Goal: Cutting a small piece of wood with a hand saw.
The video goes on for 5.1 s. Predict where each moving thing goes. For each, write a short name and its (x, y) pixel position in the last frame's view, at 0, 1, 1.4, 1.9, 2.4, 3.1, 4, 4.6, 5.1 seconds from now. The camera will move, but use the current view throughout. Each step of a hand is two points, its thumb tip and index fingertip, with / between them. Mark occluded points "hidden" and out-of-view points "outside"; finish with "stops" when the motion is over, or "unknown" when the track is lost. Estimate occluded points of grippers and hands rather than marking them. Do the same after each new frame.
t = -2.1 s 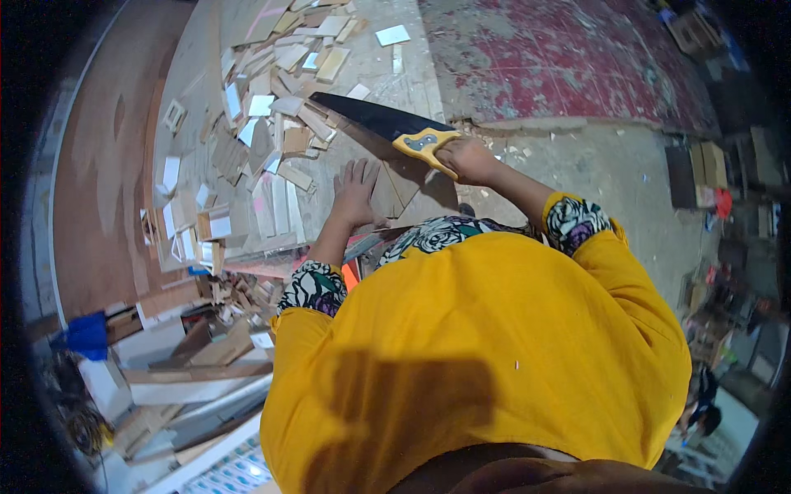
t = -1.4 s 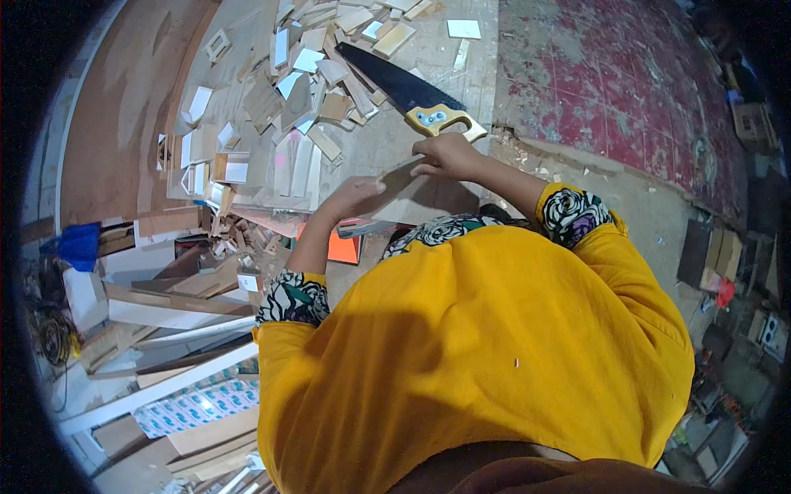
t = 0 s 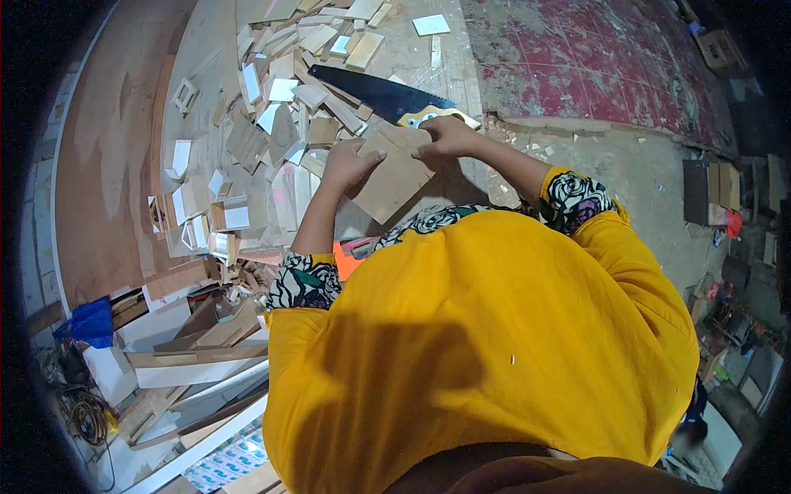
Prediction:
hand saw with yellow handle: (395, 99) (395, 99) (395, 99) (399, 100) (455, 91) (509, 141) (529, 221) (519, 209) (537, 201)
small angular plywood piece with cut lines: (389, 170) (397, 160) (397, 148) (376, 174) (399, 158) (422, 177) (420, 186) (416, 186) (468, 171)
left hand: (380, 155)/(370, 148) (377, 175)/(377, 162) (380, 184)/(396, 161) (352, 180)/(346, 170) (384, 181)/(387, 165) (436, 209)/(410, 157) (410, 184)/(415, 137) (383, 197)/(409, 140) (466, 195)/(444, 148)
right hand: (414, 153)/(419, 135) (434, 146)/(426, 134) (455, 129)/(435, 116) (446, 147)/(443, 138) (502, 134)/(504, 129) (550, 194)/(552, 189) (537, 281)/(539, 277) (540, 268)/(541, 263) (551, 263)/(552, 256)

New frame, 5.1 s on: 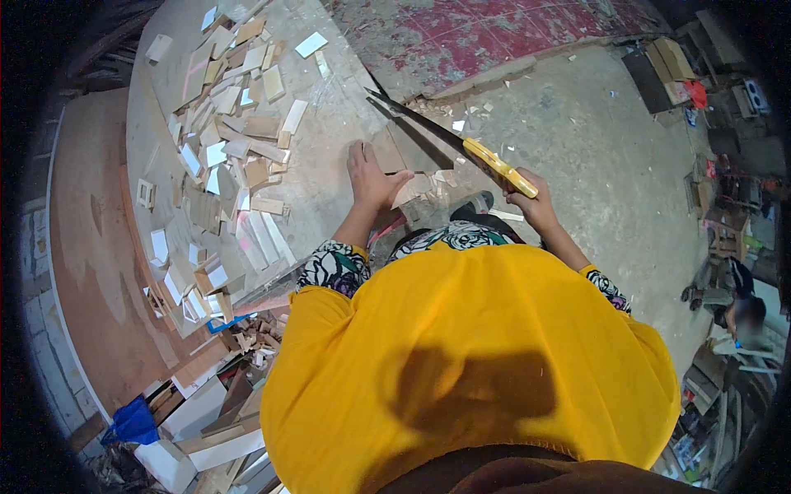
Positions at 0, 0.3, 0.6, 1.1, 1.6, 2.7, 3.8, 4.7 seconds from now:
hand saw with yellow handle: (455, 141) (462, 149) (458, 154) (459, 158) (458, 166) (433, 164) (426, 155) (409, 131)
small angular plywood piece with cut lines: (398, 151) (419, 137) (424, 136) (430, 132) (438, 136) stops
left hand: (406, 173)/(367, 141) (419, 165)/(379, 133) (407, 143)/(385, 127) (407, 142)/(391, 125) (412, 139)/(395, 126) (410, 127)/(393, 108) (408, 132)/(394, 111) (418, 132)/(399, 112)
right hand: (510, 198)/(508, 190) (508, 205)/(508, 198) (501, 212)/(504, 206) (500, 219)/(504, 215) (502, 227)/(506, 224) (481, 223)/(490, 219) (457, 218)/(465, 209) (457, 160)/(464, 158)

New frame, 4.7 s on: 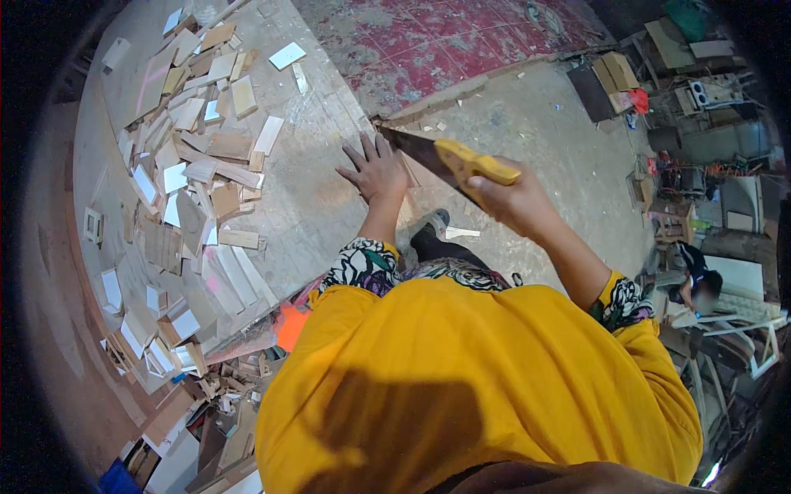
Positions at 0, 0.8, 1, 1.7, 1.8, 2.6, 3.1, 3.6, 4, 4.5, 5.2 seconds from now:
hand saw with yellow handle: (433, 156) (449, 191) (452, 178) (415, 147) (424, 155) (425, 154) (431, 164) (436, 159) (429, 152) (442, 159) (462, 142)
small angular plywood piece with cut lines: (419, 158) (421, 156) (419, 156) (416, 159) (418, 158) (418, 155) (419, 156) (421, 159) (421, 159) (418, 160) (427, 173)
left hand: (395, 153)/(377, 133) (388, 153)/(377, 136) (388, 153)/(377, 138) (395, 152)/(381, 141) (395, 153)/(383, 143) (395, 151)/(382, 139) (392, 151)/(382, 140) (396, 156)/(386, 142) (397, 153)/(387, 145) (397, 154)/(389, 148) (406, 156)/(395, 144)
right hand: (471, 185)/(472, 182) (479, 253)/(484, 242) (499, 228)/(508, 206) (451, 189)/(453, 166) (457, 202)/(459, 182) (459, 190)/(460, 167) (470, 218)/(471, 198) (476, 206)/(476, 180) (460, 196)/(461, 170) (480, 186)/(483, 169) (494, 121)/(496, 118)

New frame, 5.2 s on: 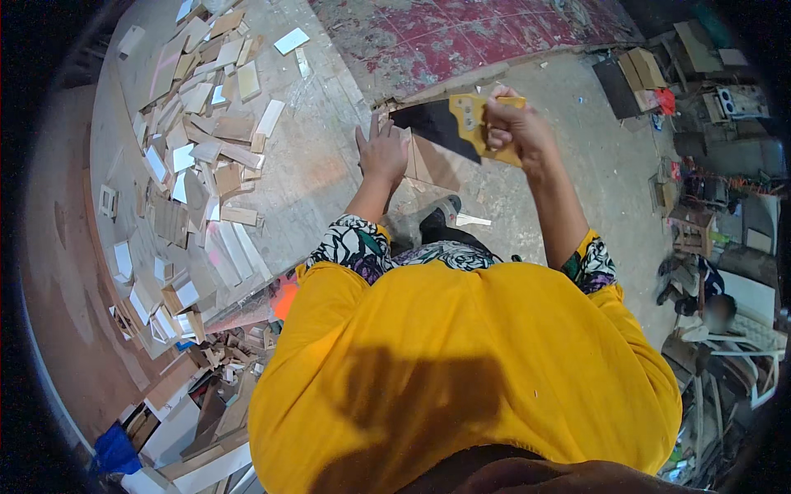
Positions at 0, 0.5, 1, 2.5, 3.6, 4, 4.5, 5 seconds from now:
hand saw with yellow handle: (450, 126) (456, 89) (500, 129) (446, 164) (428, 152) (429, 170) (435, 177) (430, 179)
small angular plywood piece with cut lines: (426, 158) (430, 163) (377, 174) (400, 158) (409, 164) (405, 153) (402, 162) (403, 165)
left hand: (405, 140)/(395, 129) (402, 139)/(396, 133) (391, 145)/(387, 139) (391, 149)/(380, 123) (402, 151)/(394, 129) (396, 141)/(382, 123) (386, 151)/(373, 133) (393, 150)/(383, 132)
right hand: (483, 104)/(486, 101) (461, 118)/(464, 112) (508, 146)/(511, 143) (478, 218)/(481, 199) (456, 190)/(459, 168) (454, 233)/(457, 214) (470, 231)/(473, 207) (466, 237)/(469, 214)

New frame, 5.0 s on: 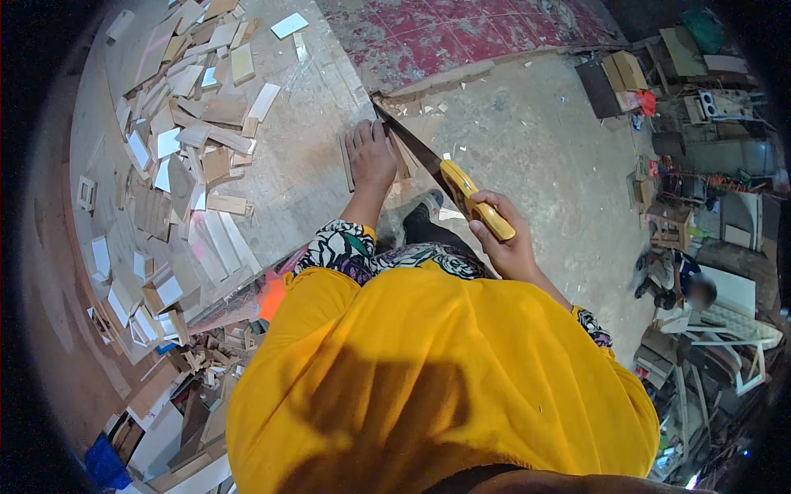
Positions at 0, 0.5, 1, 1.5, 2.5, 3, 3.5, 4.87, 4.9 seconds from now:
hand saw with yellow handle: (436, 167) (419, 145) (436, 171) (445, 173) (444, 177) (432, 160) (426, 154) (434, 187) (436, 188)
right hand: (472, 224)/(475, 201) (451, 193)/(450, 169) (470, 237)/(472, 215) (485, 237)/(486, 215) (482, 236)/(483, 216) (462, 207)/(464, 186) (455, 212)/(460, 191) (457, 250)/(459, 235) (457, 250)/(459, 235)

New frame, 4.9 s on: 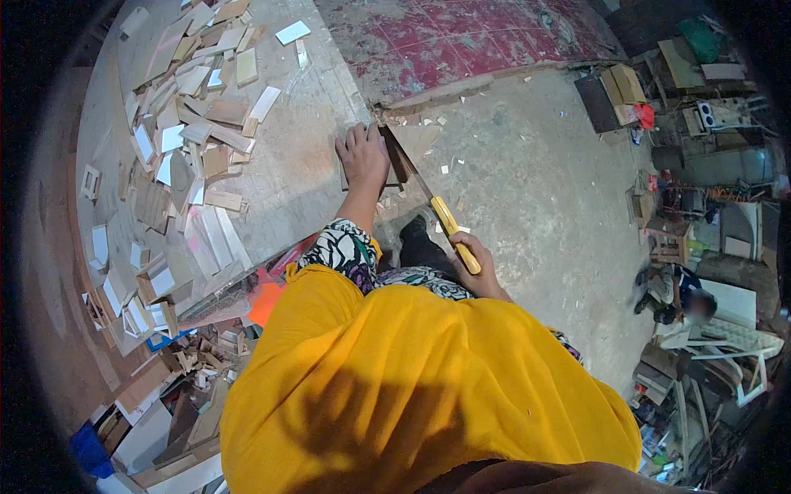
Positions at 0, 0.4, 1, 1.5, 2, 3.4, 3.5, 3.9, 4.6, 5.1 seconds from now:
hand saw with yellow handle: (428, 191) (416, 199) (412, 193) (416, 206) (408, 192) (421, 184) (414, 170) (421, 178) (425, 186) (434, 200)
left hand: (380, 141)/(372, 124) (377, 140)/(371, 126) (361, 135)/(359, 122) (366, 135)/(363, 122) (367, 135)/(364, 124) (373, 137)/(369, 123) (374, 135)/(371, 121) (382, 138)/(380, 124) (378, 137)/(377, 124) (385, 153)/(378, 140)
right hand: (448, 255)/(450, 238) (431, 259)/(434, 243) (421, 257)/(425, 241) (426, 265)/(430, 252) (418, 259)/(421, 243) (428, 248)/(434, 229) (422, 236)/(427, 217) (422, 241)/(429, 222) (433, 252)/(439, 233) (443, 263)/(451, 242)

